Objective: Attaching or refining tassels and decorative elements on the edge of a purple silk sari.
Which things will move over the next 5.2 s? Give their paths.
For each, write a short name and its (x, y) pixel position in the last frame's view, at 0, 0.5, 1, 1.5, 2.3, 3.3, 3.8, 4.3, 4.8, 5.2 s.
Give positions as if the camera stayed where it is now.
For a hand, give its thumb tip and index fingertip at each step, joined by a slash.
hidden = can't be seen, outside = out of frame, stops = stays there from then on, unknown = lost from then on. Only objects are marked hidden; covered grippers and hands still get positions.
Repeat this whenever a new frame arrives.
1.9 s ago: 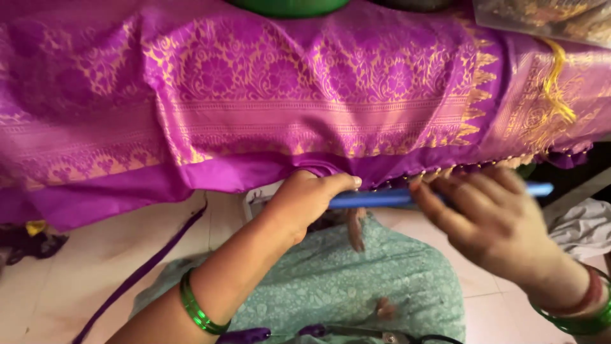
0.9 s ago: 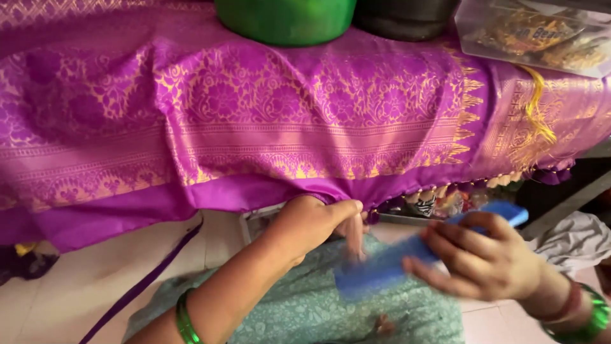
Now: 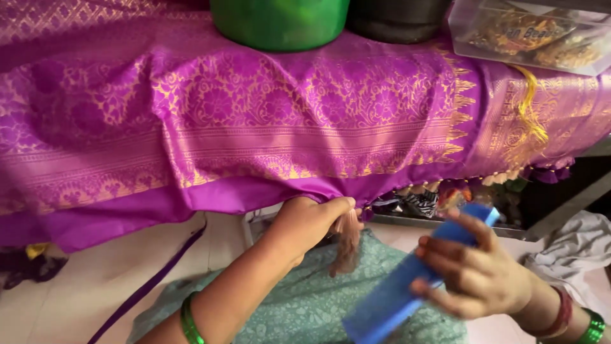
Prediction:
blue plastic comb: (418, 275) (485, 241) (488, 237) (441, 226) (411, 257) hidden hidden (390, 316) stops
beige thread tassel: (347, 241) (352, 235) (353, 236) (342, 241) (345, 240) (346, 244) (360, 231) (369, 240) (358, 226) (356, 248)
thin gold thread strand: hidden hidden hidden hidden hidden hidden hidden hidden (525, 114) (387, 210)
left hand: (349, 201)/(353, 214) (359, 206)/(357, 204) (356, 205)/(354, 205) (356, 204)/(354, 212) (349, 208)/(353, 222) (352, 212)/(354, 211) (364, 235)/(355, 227) (355, 216)/(365, 219) (354, 213)/(361, 215) (359, 216)/(368, 223)
right hand: (423, 269)/(407, 287) (438, 224)/(454, 221) (432, 225)/(450, 221) (443, 229)/(419, 208) (403, 280)/(373, 264) (354, 234)/(348, 228) (367, 214)/(361, 226) (386, 243)/(380, 228) (537, 126)/(531, 120) (388, 236)/(383, 226)

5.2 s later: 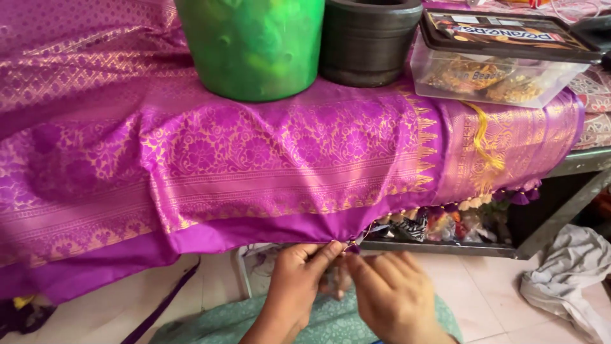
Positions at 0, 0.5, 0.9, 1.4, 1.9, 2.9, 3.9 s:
beige thread tassel: (336, 277) (340, 264) (333, 279) (335, 269) (331, 286) (329, 267) (325, 246)
thin gold thread strand: (361, 239) (339, 272) (396, 250) (391, 237) hidden hidden hidden
left hand: (337, 245)/(346, 251) (330, 243)/(341, 245) (325, 240)/(332, 242) (332, 243)/(342, 248) (332, 246)/(344, 253) (327, 237)/(336, 243) (323, 244)/(325, 237)
right hand: (363, 264)/(357, 254) (347, 280)/(343, 268) (458, 256)/(438, 259) (498, 243)/(489, 235) (345, 295)/(328, 252) (336, 287)/(339, 258) (313, 228)/(307, 223)

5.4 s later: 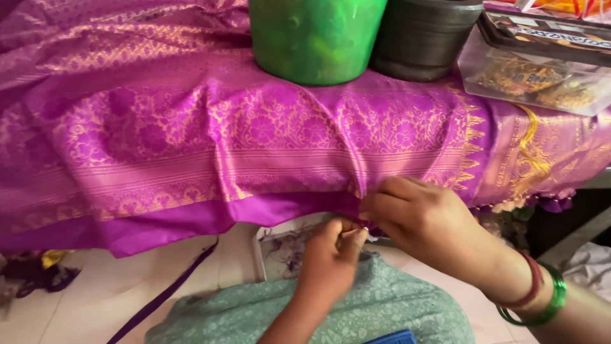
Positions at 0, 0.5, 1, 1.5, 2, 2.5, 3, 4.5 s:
beige thread tassel: (361, 239) (357, 259) (360, 237) (362, 259) (358, 263) (353, 256) (364, 251) (369, 245)
left hand: (361, 231)/(356, 230) (359, 239)/(358, 235) (360, 231)/(355, 224) (370, 239)/(362, 238) (363, 242)/(357, 236) (353, 230)/(346, 227) (374, 249)/(371, 244) (373, 252)/(372, 246)
right hand: (376, 222)/(368, 212) (390, 252)/(380, 244) (363, 219)/(351, 203) (376, 230)/(370, 236) (370, 234)/(369, 239) (369, 237)/(368, 235) (383, 242)/(382, 233) (384, 219)/(388, 211)

